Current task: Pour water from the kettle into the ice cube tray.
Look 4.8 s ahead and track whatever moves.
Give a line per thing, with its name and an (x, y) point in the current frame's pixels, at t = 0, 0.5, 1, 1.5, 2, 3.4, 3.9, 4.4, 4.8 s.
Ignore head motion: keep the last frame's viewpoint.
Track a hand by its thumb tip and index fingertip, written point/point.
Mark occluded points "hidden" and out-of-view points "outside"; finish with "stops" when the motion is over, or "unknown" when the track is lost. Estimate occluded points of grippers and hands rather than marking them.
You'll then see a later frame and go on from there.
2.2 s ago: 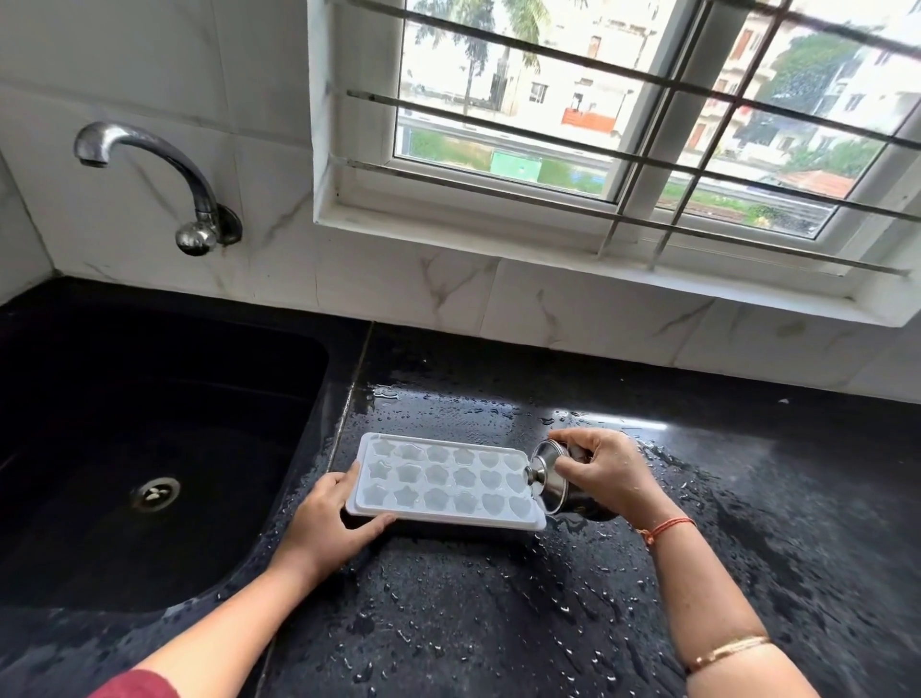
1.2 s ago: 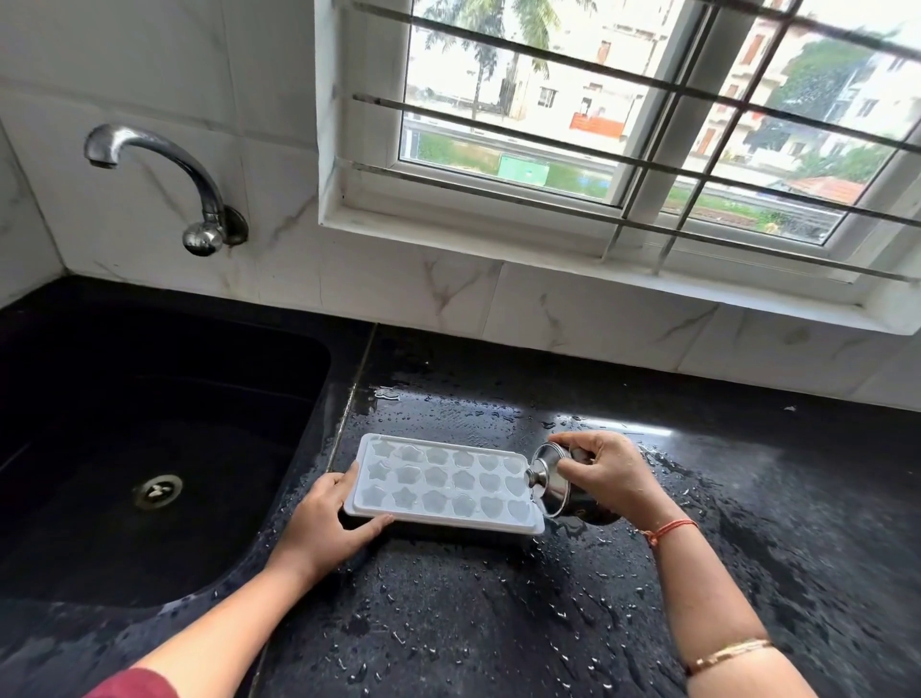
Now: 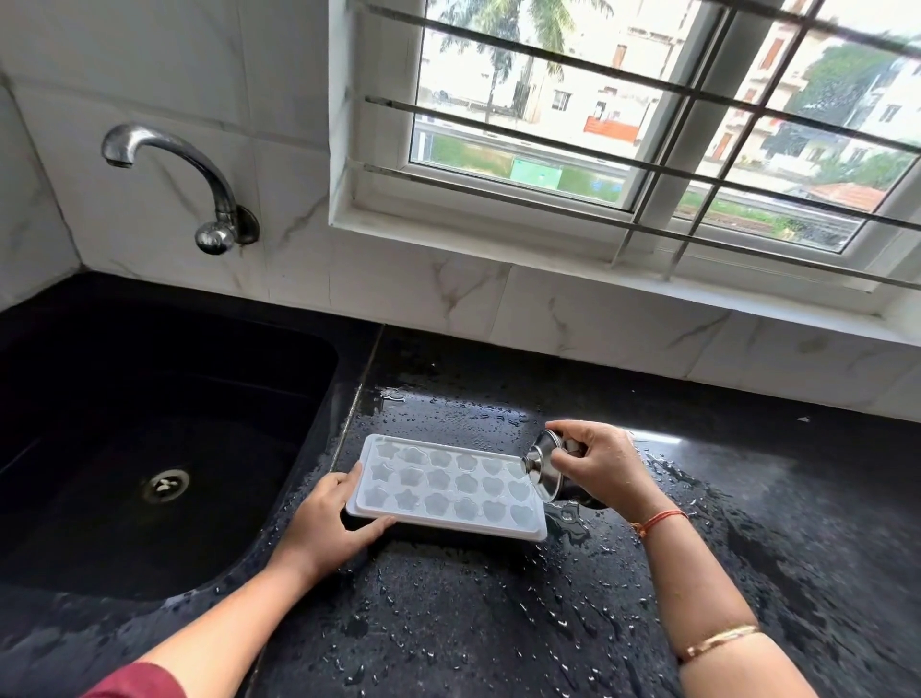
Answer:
small steel kettle: (567, 471) (568, 478) (569, 485) (565, 488) (568, 487) (582, 491) (594, 481) (591, 476) (586, 475)
right hand: (552, 450)/(540, 425) (550, 457)/(540, 432) (552, 463)/(540, 437) (546, 469)/(532, 443) (549, 467)/(537, 440) (589, 454)/(587, 460) (621, 463)/(619, 461) (602, 465)/(600, 462) (591, 480)/(589, 482)

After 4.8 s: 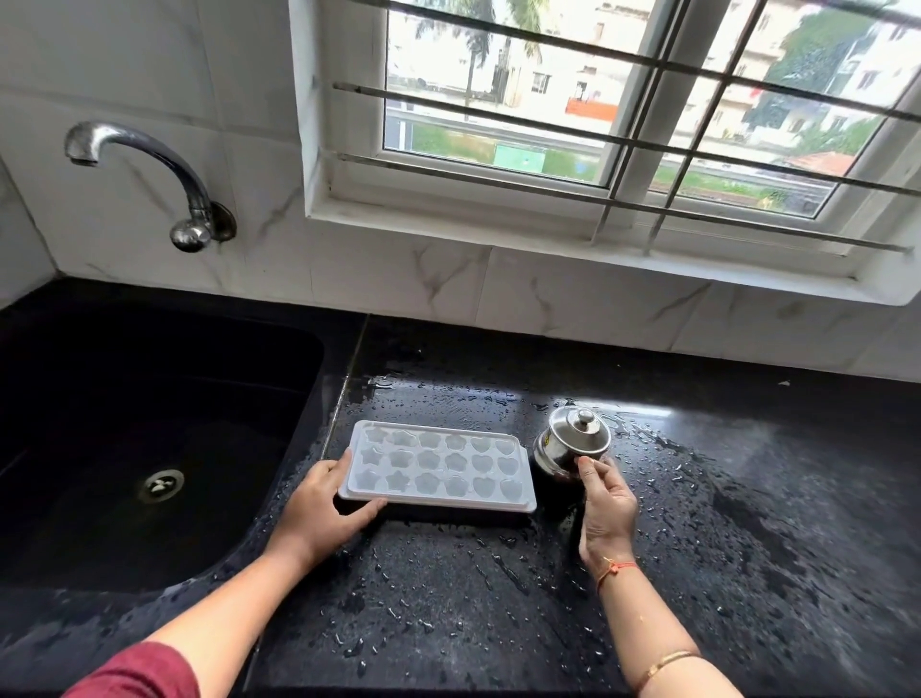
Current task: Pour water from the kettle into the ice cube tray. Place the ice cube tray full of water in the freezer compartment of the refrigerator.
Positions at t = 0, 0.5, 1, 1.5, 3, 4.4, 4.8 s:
white ice cube tray: (439, 466) (440, 467) (438, 466) (434, 481) outside outside hidden
left hand: (383, 501)/(353, 449) (364, 454)/(343, 448) (348, 458)/(360, 452) (339, 477)/(357, 471) (592, 679)/(599, 672) outside outside
right hand: (575, 450)/(573, 453) (535, 471)/(551, 487) (515, 482)/(511, 477) (519, 501)/(510, 486) outside unknown

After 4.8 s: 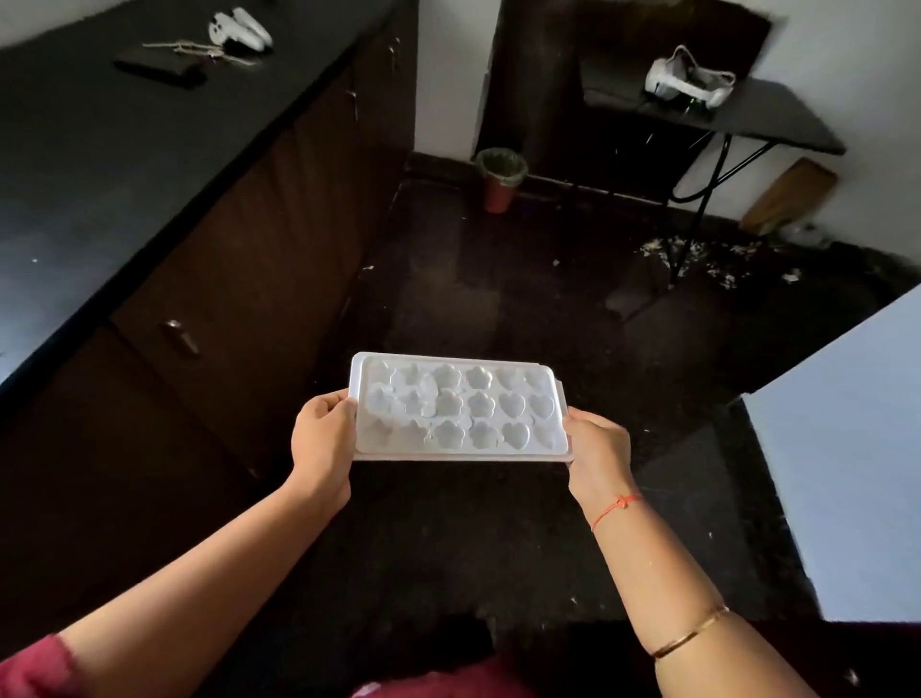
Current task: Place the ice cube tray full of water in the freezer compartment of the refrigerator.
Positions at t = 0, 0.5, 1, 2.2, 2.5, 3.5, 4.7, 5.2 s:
white ice cube tray: (459, 407) (562, 338) (616, 300) (750, 302) (764, 293) (747, 290) (746, 292) (711, 304)
left hand: (359, 410)/(379, 394) (485, 327)/(487, 332) (546, 277)/(549, 280) (668, 273)/(672, 281) (679, 264)/(685, 272) (668, 249)/(674, 259) (668, 245)/(670, 254) (638, 251)/(638, 260)
right hand: (557, 425)/(552, 405) (645, 346)/(641, 331) (687, 312)/(678, 311) (822, 320)/(819, 307) (840, 310)/(845, 296) (822, 322)/(820, 307) (826, 329)/(814, 322) (791, 340)/(785, 338)

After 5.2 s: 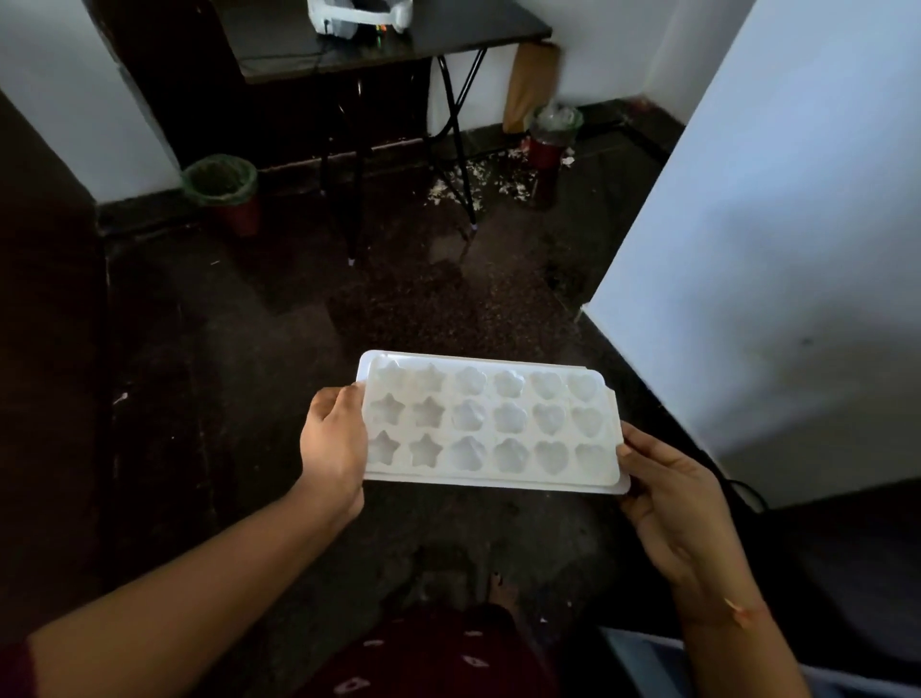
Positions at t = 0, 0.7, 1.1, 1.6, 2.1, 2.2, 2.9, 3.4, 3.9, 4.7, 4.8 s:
white ice cube tray: (491, 420) (564, 542) (684, 669) outside outside outside outside outside outside outside outside
left hand: (359, 384)/(370, 389) (424, 468)/(435, 483) (517, 553)/(524, 568) outside outside outside outside outside outside outside outside
right hand: (606, 439)/(598, 418) (714, 604)/(703, 566) outside outside outside outside outside outside outside outside outside

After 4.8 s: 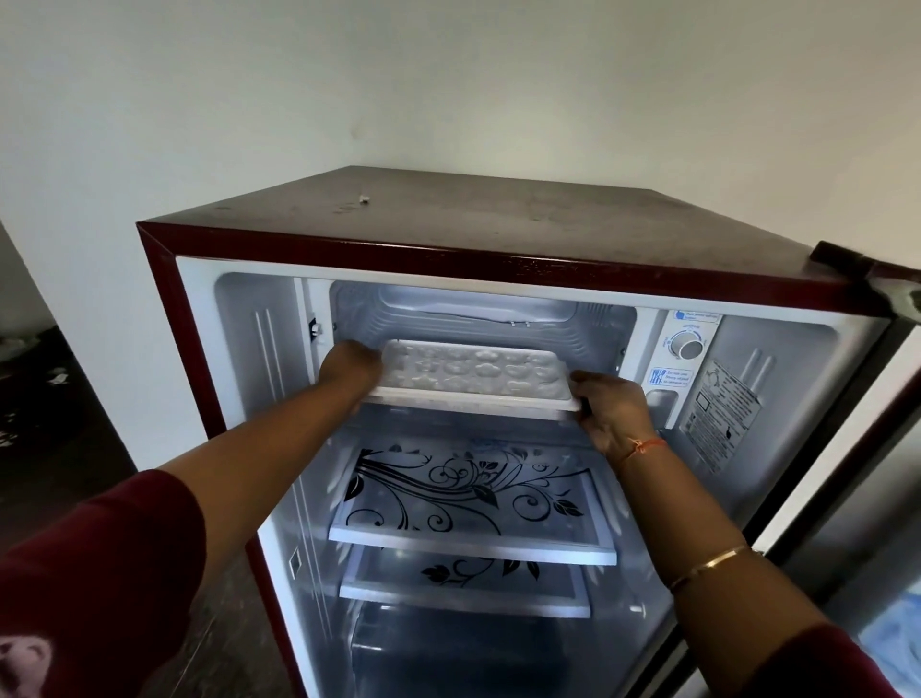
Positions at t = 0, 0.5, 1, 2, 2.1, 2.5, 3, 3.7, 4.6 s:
white ice cube tray: (473, 377) (479, 361) (477, 349) (476, 338) (477, 337) (477, 336) stops
left hand: (374, 346)/(370, 356) (408, 327)/(394, 351) (438, 369)/(406, 336) (446, 354)/(388, 325) (445, 353)/(387, 323) (444, 351)/(389, 320) (450, 348)/(387, 329) (421, 359)/(373, 326) (414, 528)/(404, 449)

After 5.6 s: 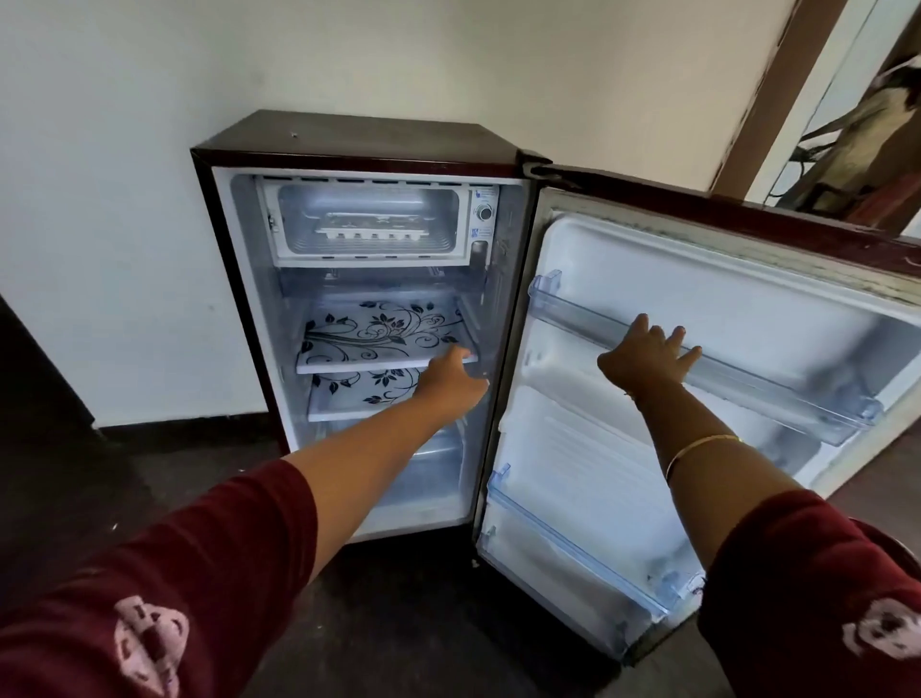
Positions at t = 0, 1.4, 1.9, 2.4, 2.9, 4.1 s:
maroon refrigerator door: (669, 432) (627, 462) (512, 436) (384, 413) (368, 396) (338, 307)
left hand: (485, 376)/(467, 348) (469, 412)/(472, 386) unknown
right hand: (620, 361)/(643, 327) (482, 396)/(505, 380) (371, 365)/(366, 374) (190, 282)/(205, 312) (189, 222)/(218, 255) (144, 160)/(187, 169)

